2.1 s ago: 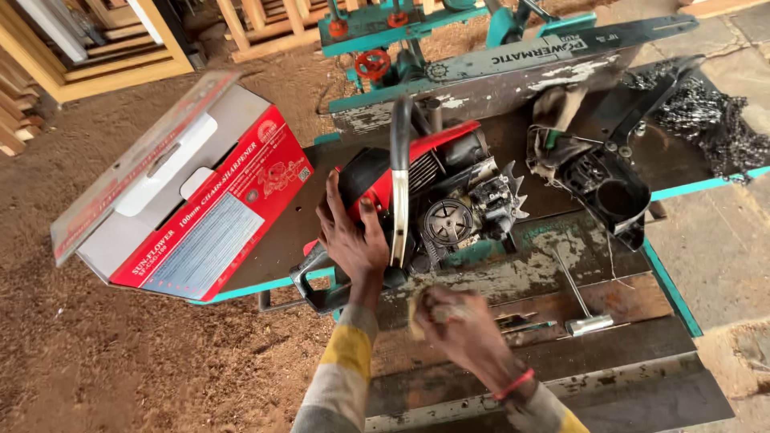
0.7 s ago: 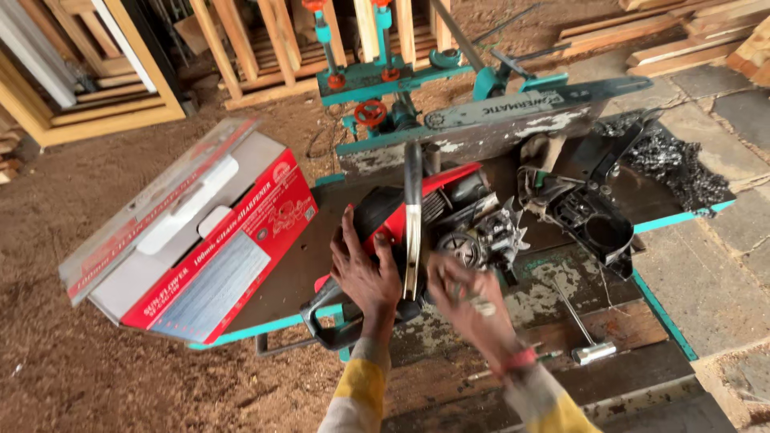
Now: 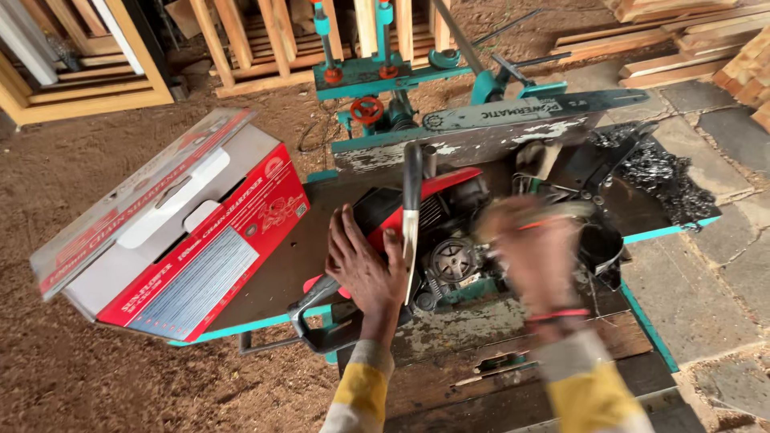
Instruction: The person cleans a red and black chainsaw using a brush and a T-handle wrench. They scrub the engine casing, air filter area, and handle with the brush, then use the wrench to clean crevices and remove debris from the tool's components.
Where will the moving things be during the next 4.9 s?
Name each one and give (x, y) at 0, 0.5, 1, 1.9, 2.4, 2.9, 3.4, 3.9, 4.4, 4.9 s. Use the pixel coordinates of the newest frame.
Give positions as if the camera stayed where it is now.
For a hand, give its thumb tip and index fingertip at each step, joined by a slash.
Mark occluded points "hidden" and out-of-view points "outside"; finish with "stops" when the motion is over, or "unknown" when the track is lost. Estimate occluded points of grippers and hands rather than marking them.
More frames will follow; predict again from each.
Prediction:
paint brush: (535, 219) (545, 182) (516, 194) (553, 308) (528, 312) (500, 307) (491, 303) (488, 308) (551, 268) (521, 295)
left hand: (389, 227)/(344, 207) (390, 223)/(345, 204) (390, 224)/(345, 204) (395, 223)/(352, 198) (423, 229)/(387, 198) (420, 234)/(387, 198) (419, 234)/(387, 196) (420, 232)/(388, 194) (423, 234)/(389, 190) (426, 237)/(392, 192)
right hand: (503, 219)/(489, 225) (531, 169)/(533, 163) (494, 184)/(496, 179) (511, 290)/(501, 274) (507, 303)/(501, 304) (481, 305)/(472, 259) (473, 305)/(469, 258) (470, 307)/(464, 271) (527, 262)/(522, 273) (491, 280)/(483, 276)

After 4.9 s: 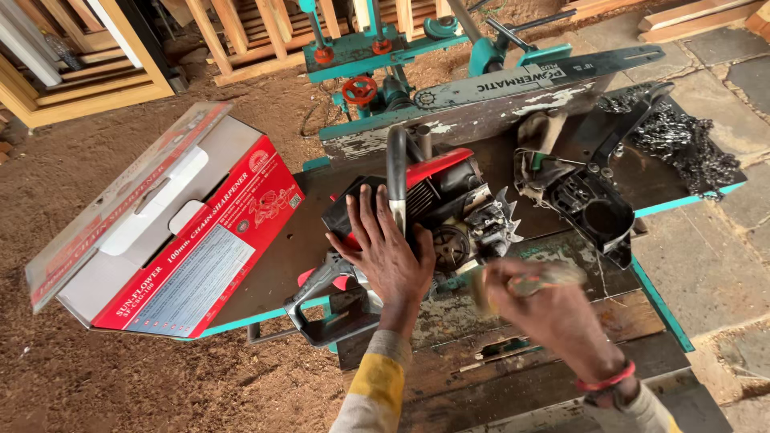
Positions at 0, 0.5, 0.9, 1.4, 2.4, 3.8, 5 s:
paint brush: (523, 285) (574, 232) (602, 217) (573, 234) (607, 235) (548, 158) (460, 211)
left hand: (419, 231)/(378, 187) (416, 229)/(378, 189) (421, 228)/(377, 188) (412, 224)/(372, 193) (415, 227)/(377, 187) (387, 238)/(387, 200) (387, 239)/(383, 202)
right hand: (490, 271)/(483, 267) (532, 223)/(526, 206) (560, 220)/(554, 194) (579, 203)/(560, 211) (580, 208)/(579, 200) (513, 152)/(516, 140) (441, 190)/(426, 189)

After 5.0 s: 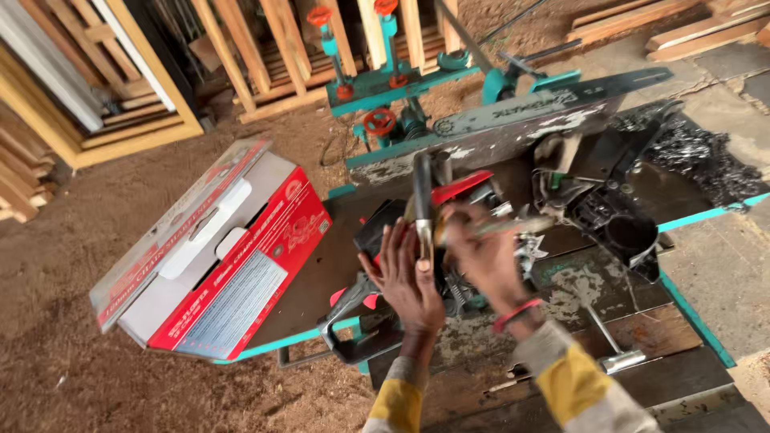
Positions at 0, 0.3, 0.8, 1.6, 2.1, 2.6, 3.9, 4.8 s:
red and black chainsaw: (436, 241) (441, 238) (445, 240) (438, 252) (433, 252) (442, 254) (436, 232) (410, 250)
paint brush: (487, 229) (504, 212) (501, 204) (456, 255) (489, 231) (542, 211) (447, 250) (404, 225)
left hand: (419, 256)/(413, 222) (415, 259)/(402, 222) (419, 262)/(403, 223) (385, 275)/(373, 236) (345, 277)/(373, 244) (382, 241)/(374, 220) (373, 238)/(375, 207) (345, 251)/(362, 217)
right hand: (468, 209)/(454, 208) (468, 214)/(466, 202) (474, 204)/(463, 204) (425, 249)/(423, 239) (460, 226)/(439, 215) (519, 204)/(511, 196) (423, 254)/(420, 248) (384, 238)/(390, 241)

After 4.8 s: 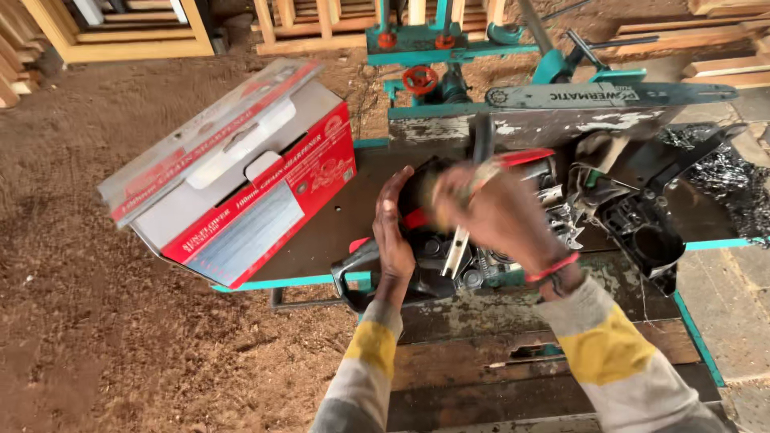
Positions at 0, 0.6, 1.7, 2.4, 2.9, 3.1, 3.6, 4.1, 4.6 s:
red and black chainsaw: (463, 216) (480, 205) (491, 203) (495, 204) stops
paint brush: (463, 190) (519, 271) (612, 299) (633, 253) (572, 261) (465, 296) (572, 246) (608, 269) (609, 245)
left hand: (386, 204)/(406, 173) (374, 232)/(381, 195) (467, 188)/(447, 151) (472, 197)/(449, 154) (466, 193)/(447, 155) (461, 192)/(446, 153) (468, 194)/(442, 158) (479, 183)/(442, 150) (484, 194)/(438, 157)
right hand: (439, 199)/(442, 204) (488, 257)/(484, 238) (582, 271)/(565, 252) (606, 221)/(613, 203) (543, 249)/(547, 224) (478, 300)/(461, 286) (558, 231)/(567, 211) (583, 251)/(576, 242) (587, 230)/(579, 222)

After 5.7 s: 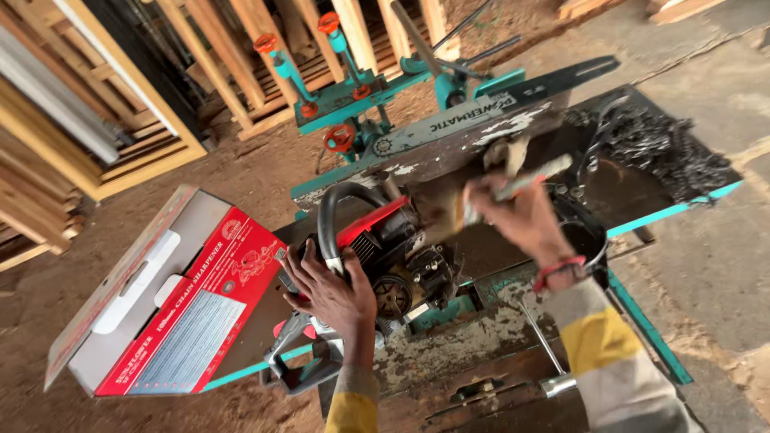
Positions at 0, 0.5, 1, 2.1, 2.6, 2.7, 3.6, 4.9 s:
red and black chainsaw: (371, 267) (378, 257) (382, 257) (385, 250) (383, 254) (381, 253) (373, 255) (363, 262)
paint brush: (493, 197) (486, 194) (492, 209) (475, 202) (485, 178) (478, 200) (507, 195) (455, 358)
left hand: (348, 249)/(310, 242) (349, 242)/(313, 234) (349, 238)/(310, 235) (352, 231)/(310, 223) (347, 238)/(311, 230) (348, 236)/(310, 227) (338, 239)/(308, 233) (350, 252)/(313, 226)
right hand: (474, 199)/(471, 192) (476, 190)/(472, 184) (471, 214)/(465, 209) (448, 204)/(441, 204) (460, 183)/(454, 178) (452, 206)/(443, 202) (486, 193)/(478, 186) (454, 346)/(445, 332)

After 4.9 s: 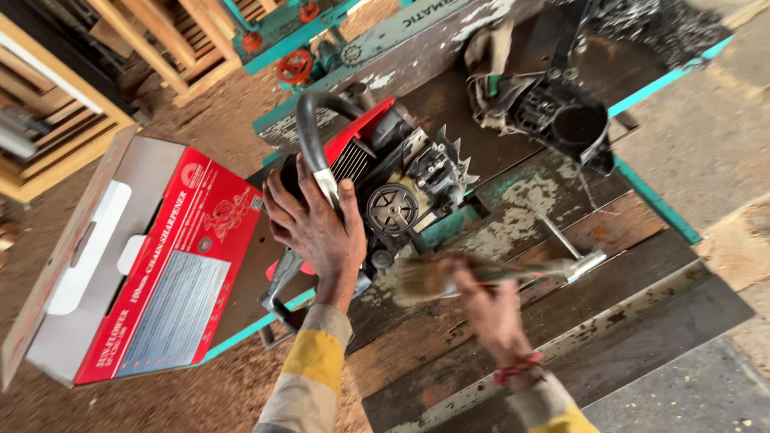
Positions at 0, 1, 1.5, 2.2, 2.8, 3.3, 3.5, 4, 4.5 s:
paint brush: (472, 275) (457, 285) (716, 187) (602, 237) (550, 148) (512, 210) (543, 216) (583, 224) (642, 206)
metal T-handle wrench: (571, 250) (571, 250) (571, 250) (549, 241) (371, 266) (316, 267) (335, 264) (347, 248) (353, 248)
left hand: (347, 179)/(300, 158) (333, 191)/(311, 157) (530, 259)/(525, 239) (557, 265)/(546, 262) (353, 292)/(368, 277) (293, 292)/(315, 279) (311, 287)/(334, 278) (319, 267)/(344, 261) (325, 267)/(351, 257)
right hand: (470, 264)/(457, 253) (456, 285)/(433, 273) (669, 171)/(671, 173) (586, 232)/(585, 230) (542, 152)/(541, 147) (493, 220)/(487, 208) (513, 191)/(509, 178) (520, 220)/(525, 207) (630, 193)/(632, 176)

